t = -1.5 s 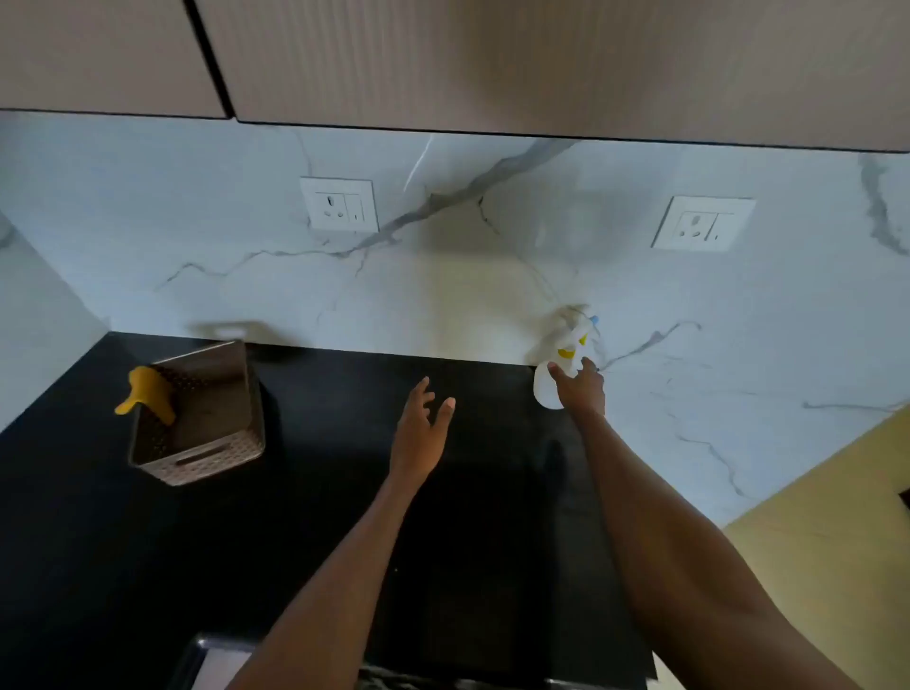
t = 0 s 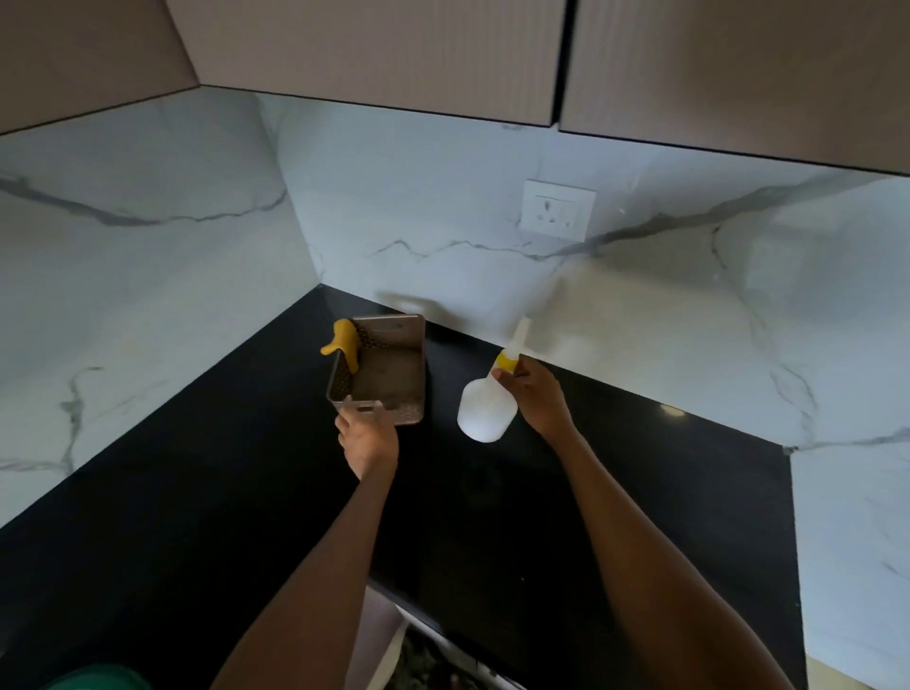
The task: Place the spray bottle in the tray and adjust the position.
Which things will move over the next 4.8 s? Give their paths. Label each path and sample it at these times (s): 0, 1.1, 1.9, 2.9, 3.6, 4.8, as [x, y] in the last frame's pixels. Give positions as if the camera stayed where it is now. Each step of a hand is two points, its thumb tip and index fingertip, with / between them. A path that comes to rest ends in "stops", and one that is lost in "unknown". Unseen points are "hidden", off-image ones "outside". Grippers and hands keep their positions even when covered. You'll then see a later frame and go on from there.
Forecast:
white spray bottle with yellow collar: [492, 398] [531, 328] [608, 412] [615, 422] [607, 415] [611, 422]
brown plastic basket tray: [381, 370] [474, 386] [564, 447] [564, 440] [553, 419] [553, 419]
left hand: [375, 404]/[345, 402] [422, 381]/[405, 358] [508, 396]/[514, 375] [528, 451]/[509, 406] [519, 435]/[504, 396] outside/[686, 651]
right hand: [493, 366]/[496, 367] [539, 314]/[553, 298] [614, 404]/[632, 391] [591, 470]/[648, 445] [591, 425]/[636, 402] outside/[769, 685]

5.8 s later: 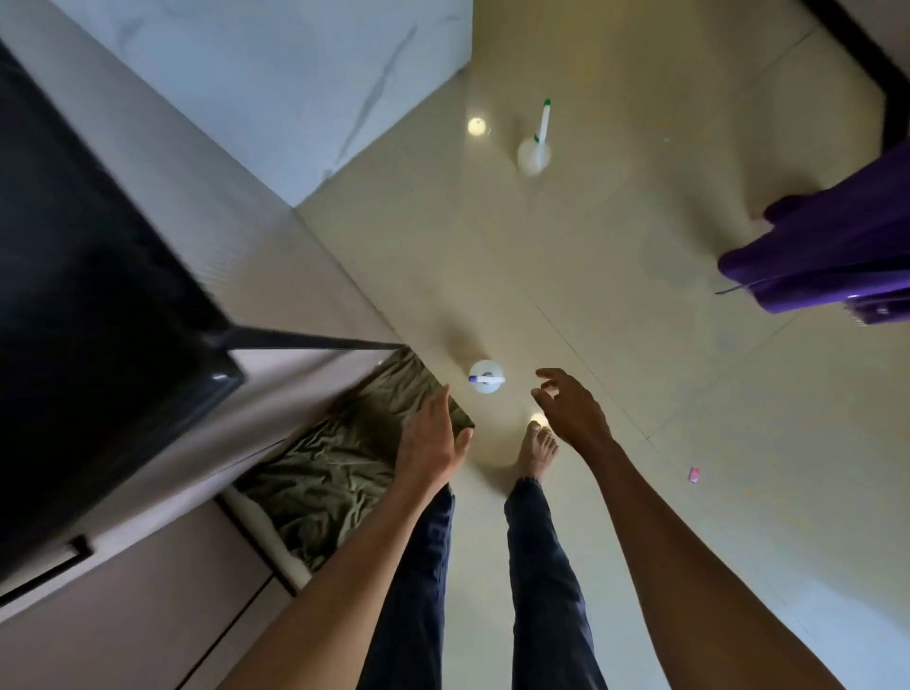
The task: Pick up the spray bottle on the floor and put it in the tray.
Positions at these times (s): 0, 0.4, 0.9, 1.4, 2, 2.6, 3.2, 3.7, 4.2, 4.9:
white spray bottle with blue collar: [486, 376] [486, 376] [488, 380] [487, 385] [108, 529] outside outside outside outside outside
left hand: [472, 423]/[444, 382] [490, 395]/[483, 372] [484, 385]/[477, 382] [484, 445]/[474, 427] unknown
right hand: [534, 392]/[535, 376] [527, 394]/[524, 383] [540, 391]/[537, 382] [507, 435]/[509, 338] outside unknown

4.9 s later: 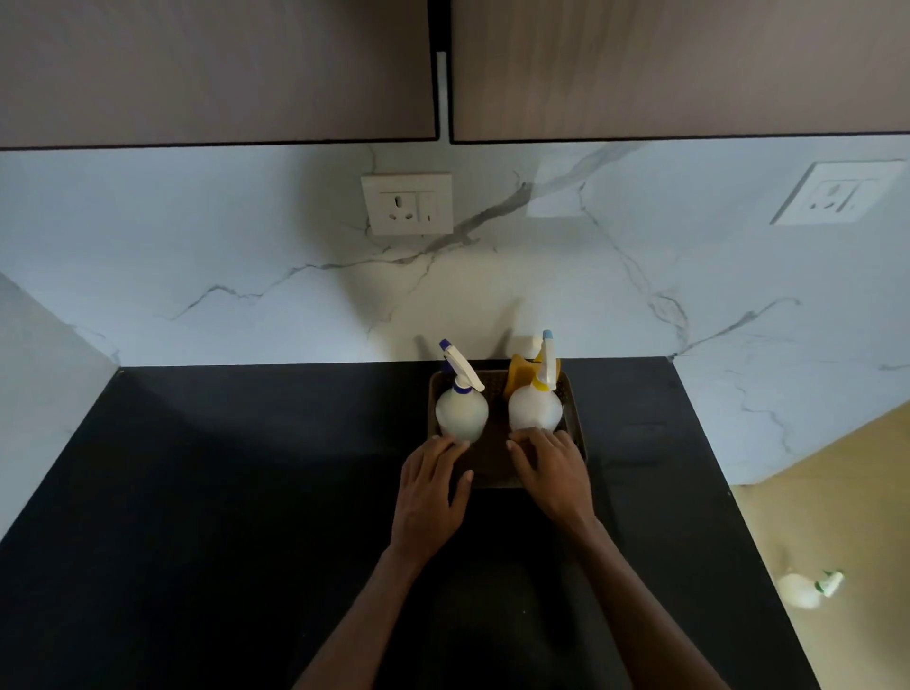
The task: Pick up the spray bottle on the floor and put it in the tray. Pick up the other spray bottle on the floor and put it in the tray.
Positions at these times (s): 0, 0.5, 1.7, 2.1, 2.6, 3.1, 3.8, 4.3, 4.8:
white spray bottle with green collar: [805, 590] [805, 590] [805, 590] [805, 590] [802, 588] [807, 585] outside [887, 647] [691, 684]
left hand: [469, 477]/[461, 441] [606, 551]/[585, 495] outside/[868, 556] [861, 598]/[829, 568] [796, 589]/[779, 569] [807, 589]/[790, 566] outside outside outside
right hand: [510, 445]/[513, 438] [661, 533]/[682, 509] outside outside [814, 588]/[826, 592] [822, 585]/[836, 589] outside outside outside

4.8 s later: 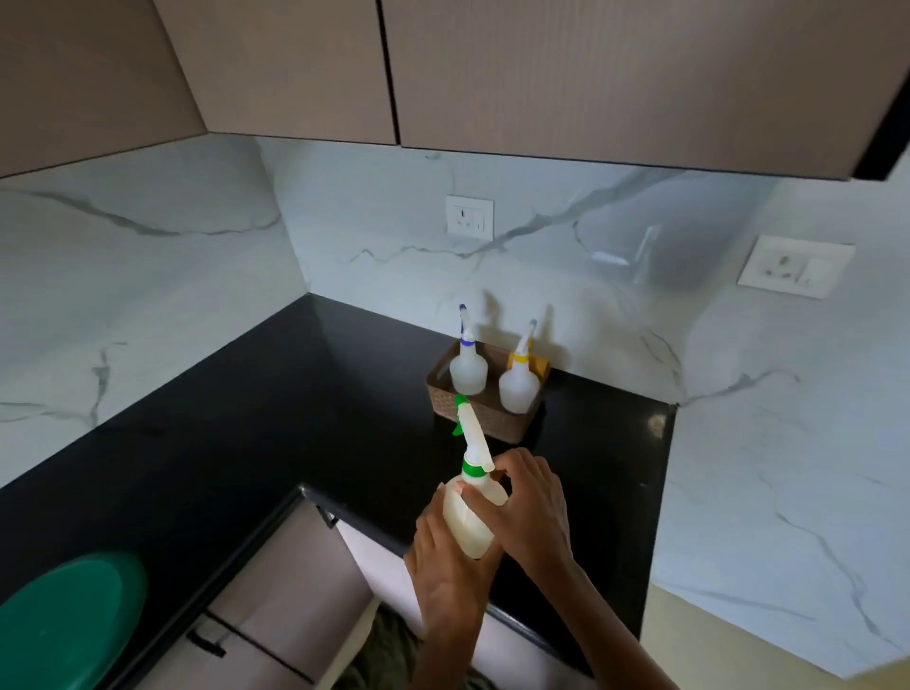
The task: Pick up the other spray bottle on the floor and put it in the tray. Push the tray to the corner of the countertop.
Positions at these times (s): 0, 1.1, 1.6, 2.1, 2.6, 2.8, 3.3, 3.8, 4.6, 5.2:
white spray bottle with yellow collar: [519, 381] [519, 381] [519, 381] [519, 381] [519, 381] [519, 381] [519, 381] [494, 364] [409, 332] [361, 311]
brown plastic basket tray: [486, 396] [486, 396] [486, 396] [486, 396] [486, 396] [486, 396] [487, 392] [468, 379] [388, 352] [344, 329]
white spray bottle with blue collar: [468, 366] [468, 366] [468, 366] [468, 366] [468, 366] [468, 366] [468, 366] [448, 353] [371, 325] [330, 304]
white spray bottle with green collar: [473, 501] [479, 364] [472, 380] [477, 385] [474, 383] [473, 381] [472, 382] [453, 371] [372, 341] [327, 318]
left hand: [512, 534]/[440, 486] [438, 381]/[433, 355] [433, 381]/[432, 357] [436, 384]/[432, 359] [435, 384]/[432, 359] [436, 385]/[432, 359] [435, 386]/[431, 361] [419, 374]/[410, 353] [341, 343]/[331, 331] [296, 318]/[289, 309]
right hand: [460, 494]/[488, 478] [475, 355]/[498, 340] [466, 373]/[487, 366] [473, 380]/[495, 372] [469, 375]/[494, 370] [465, 377]/[495, 370] [480, 400]/[536, 395] [465, 390]/[511, 381] [391, 357]/[424, 344] [342, 334]/[372, 323]

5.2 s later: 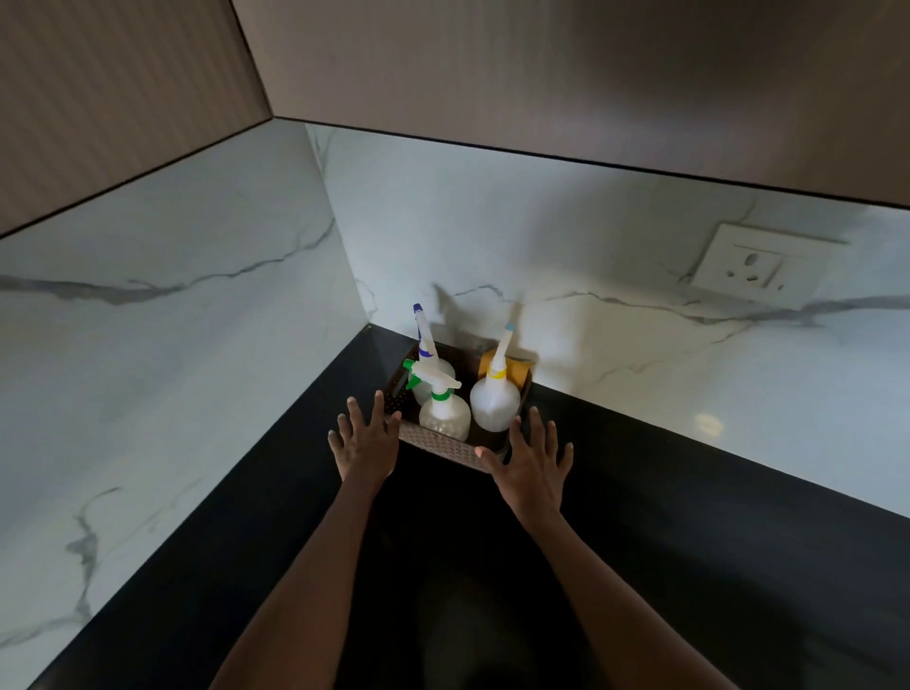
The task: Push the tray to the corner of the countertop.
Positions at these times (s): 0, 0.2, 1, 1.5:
white spray bottle with yellow collar: [495, 394] [470, 378] [421, 336] [408, 331]
brown plastic basket tray: [456, 410] [436, 395] [394, 355] [383, 349]
white spray bottle with blue collar: [429, 368] [411, 354] [375, 317] [365, 312]
white spray bottle with green collar: [444, 410] [424, 395] [384, 356] [370, 350]
left hand: [396, 415]/[377, 393] [377, 402]/[357, 381] [342, 361]/[321, 345] [329, 355]/[313, 341]
right hand: [481, 448]/[517, 417] [456, 429]/[493, 401] [406, 384]/[443, 365] [387, 373]/[424, 359]

